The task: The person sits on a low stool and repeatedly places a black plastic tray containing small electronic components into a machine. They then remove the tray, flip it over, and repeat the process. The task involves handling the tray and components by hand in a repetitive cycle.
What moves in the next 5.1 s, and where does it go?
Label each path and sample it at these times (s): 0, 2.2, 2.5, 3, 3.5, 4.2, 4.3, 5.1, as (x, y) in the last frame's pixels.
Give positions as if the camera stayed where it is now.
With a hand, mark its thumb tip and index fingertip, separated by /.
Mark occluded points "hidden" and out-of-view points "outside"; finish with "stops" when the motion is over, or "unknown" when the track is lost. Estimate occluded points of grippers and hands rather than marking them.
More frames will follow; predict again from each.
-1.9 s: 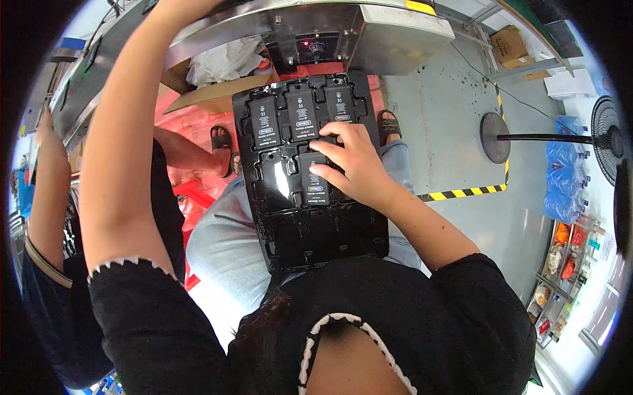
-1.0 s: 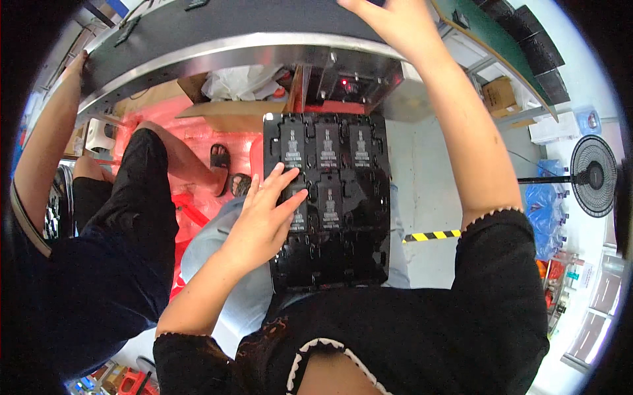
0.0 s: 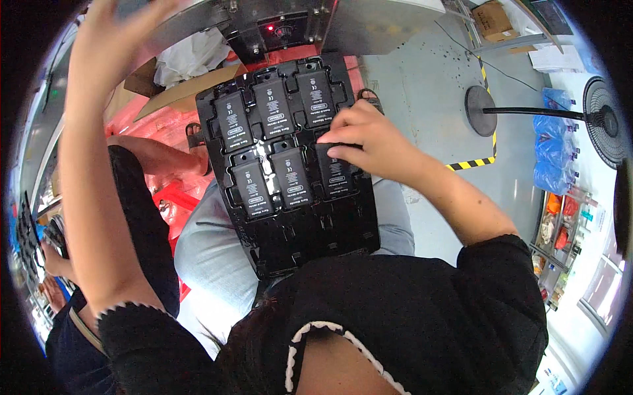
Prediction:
black plastic tray: hidden (71, 112) (71, 112) (71, 112) (99, 90) (292, 176) (289, 170) (291, 167)
black phone battery: (133, 8) (267, 244) (267, 244) (267, 244) (267, 244) hidden hidden hidden
left hand: (166, 6)/outside (175, 15)/outside (323, 250)/(315, 196) (318, 232)/(314, 202) (320, 231)/(318, 201) (230, 167)/(223, 149) (226, 167)/(217, 150) (252, 162)/(233, 149)
right hand: (334, 156)/(324, 144) (347, 212)/(339, 198) (347, 214)/(343, 200) (316, 113)/(309, 49) (269, 37)/(234, 28) (308, 175)/(305, 139) (304, 174)/(303, 138) (338, 176)/(326, 138)

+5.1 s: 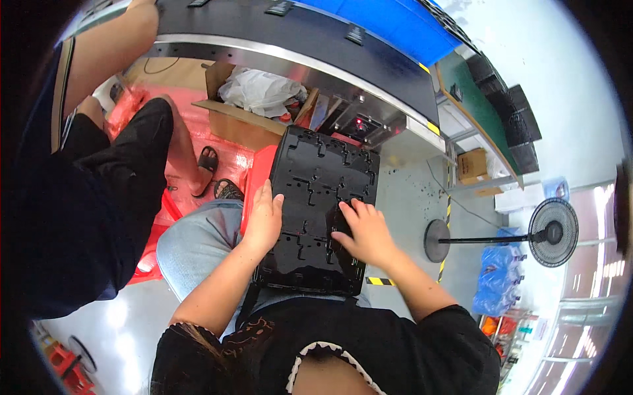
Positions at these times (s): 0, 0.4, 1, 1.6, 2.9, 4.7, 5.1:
black phone battery: (355, 35) (393, 47) (422, 115) (333, 165) stops
black phone battery: (279, 8) (279, 8) (302, 104) (313, 154) (304, 156) stops
black phone battery: (198, 2) (198, 2) hidden hidden (366, 167) (358, 173) (358, 173)
black phone battery: hidden hidden hidden outside hidden hidden (362, 214)
left hand: (280, 197)/(266, 180) (293, 176)/(289, 141) (354, 44)/(359, 23) (286, 179)/(311, 138) (326, 31)/(334, 14) (296, 22)/outside unknown
right hand: (340, 233)/(342, 204) (395, 56)/(405, 27) (424, 119)/(422, 103) (394, 104)/(390, 97) (352, 183)/(354, 162) (409, 45)/(410, 35) (358, 209)/(353, 196)

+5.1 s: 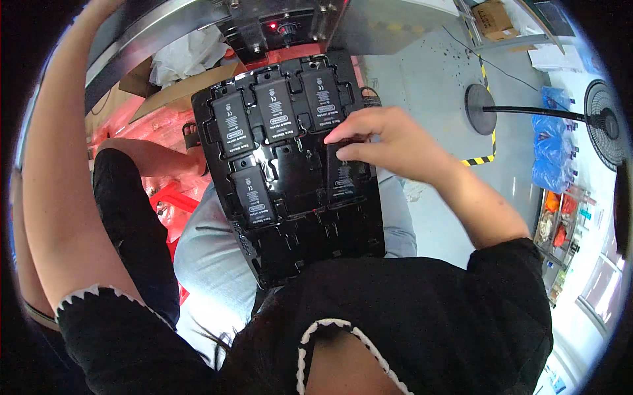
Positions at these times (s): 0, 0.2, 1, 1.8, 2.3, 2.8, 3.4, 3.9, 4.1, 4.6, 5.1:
black plastic tray: hidden hidden hidden (46, 130) (46, 130) (46, 130) (46, 130) (46, 130) (46, 130) (46, 130) (141, 48)
black phone battery: hidden hidden (286, 172) (296, 184) stops
black phone battery: hidden hidden hidden outside (367, 204) (316, 246) (320, 243) (313, 250) stops
black phone battery: hidden hidden hidden hidden hidden hidden (277, 253) (277, 251) (276, 251) (278, 258) (281, 268)
black phone battery: hidden hidden hidden hidden hidden hidden hidden hidden outside (333, 60) (347, 224)

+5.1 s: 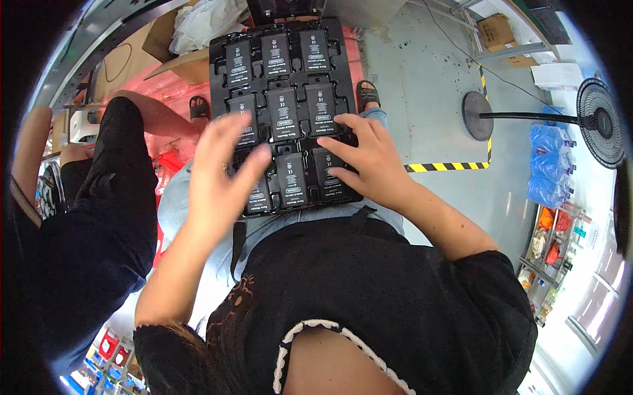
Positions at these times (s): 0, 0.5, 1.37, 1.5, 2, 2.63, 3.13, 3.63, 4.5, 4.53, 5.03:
black plastic tray: outside outside (289, 116) (288, 116) (282, 109) stops
black phone battery: hidden hidden hidden hidden hidden (282, 11) (274, 52) stops
black phone battery: hidden hidden hidden hidden hidden (182, 17) (232, 64) (235, 62) stops
black phone battery: hidden hidden hidden hidden hidden hidden hidden outside (316, 49) stops
left hand: (260, 152)/(249, 112) outside (237, 114)/(210, 93) (237, 116)/(212, 95) outside unknown
right hand: (337, 172)/(328, 143) (332, 176)/(328, 151) (343, 77)/(350, 60) (342, 79)/(344, 66) unknown

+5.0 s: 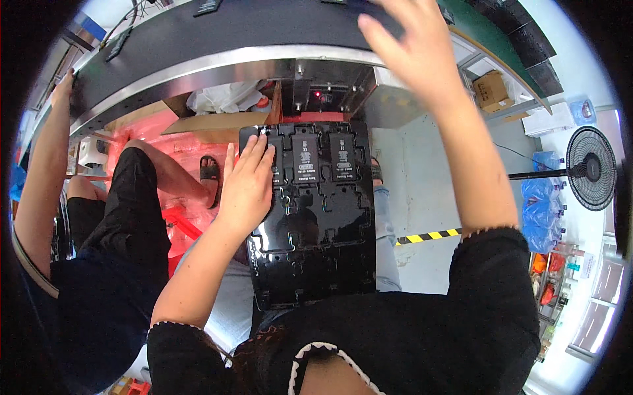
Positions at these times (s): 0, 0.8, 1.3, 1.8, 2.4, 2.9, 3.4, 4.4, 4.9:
black phone battery: (334, 2) (359, 162) (312, 207) (304, 223) (312, 219) stops
black phone battery: (207, 6) outside outside (313, 86) (276, 222) stops
black phone battery: (118, 44) (118, 44) (118, 44) outside outside (383, 48) (347, 214) stops
black phone battery: hidden hidden (147, 24) (147, 24) (147, 24) (201, 28) (264, 43) (277, 281) (284, 279)
black phone battery: hidden hidden hidden hidden (124, 40) hidden hidden outside (406, 71)
black phone battery: hidden hidden hidden hidden (74, 78) (74, 78) (74, 78) (74, 78) (166, 65)
left hand: (264, 175)/(270, 145) (295, 3)/outside (335, 1)/outside (326, 57)/outside (267, 240)/(275, 208) (257, 3)/outside (291, 57)/outside (279, 295)/(287, 269) (246, 9)/outside
right hand: (364, 30)/outside (369, 189)/(356, 115) (317, 236)/(310, 189) (316, 245)/(305, 214) (354, 6)/outside (388, 64)/(387, 15) (346, 238)/(337, 197) (332, 1)/outside (413, 105)/(416, 36)

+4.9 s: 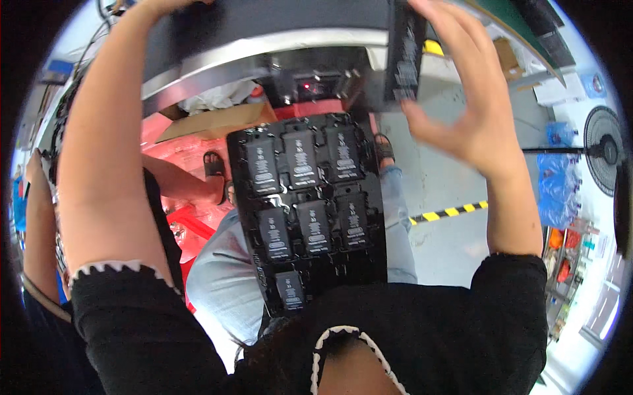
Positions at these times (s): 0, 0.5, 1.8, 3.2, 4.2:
black plastic tray: (49, 236) (49, 236) (143, 159) (311, 219) (311, 217)
black phone battery: (405, 51) (357, 264) (356, 266) hidden hidden
black phone battery: (120, 97) (249, 79) (322, 273) hidden hidden
black phone battery: hidden hidden hidden (151, 15) (298, 175)
left hand: (205, 4)/outside (260, 112)/(269, 40) (321, 282)/(319, 258) (257, 232)/(249, 216) (193, 5)/outside
right hand: (417, 92)/(412, 2) (370, 282)/(348, 256) (345, 105)/(332, 28) (338, 186)/(334, 159) (308, 200)/(282, 142)

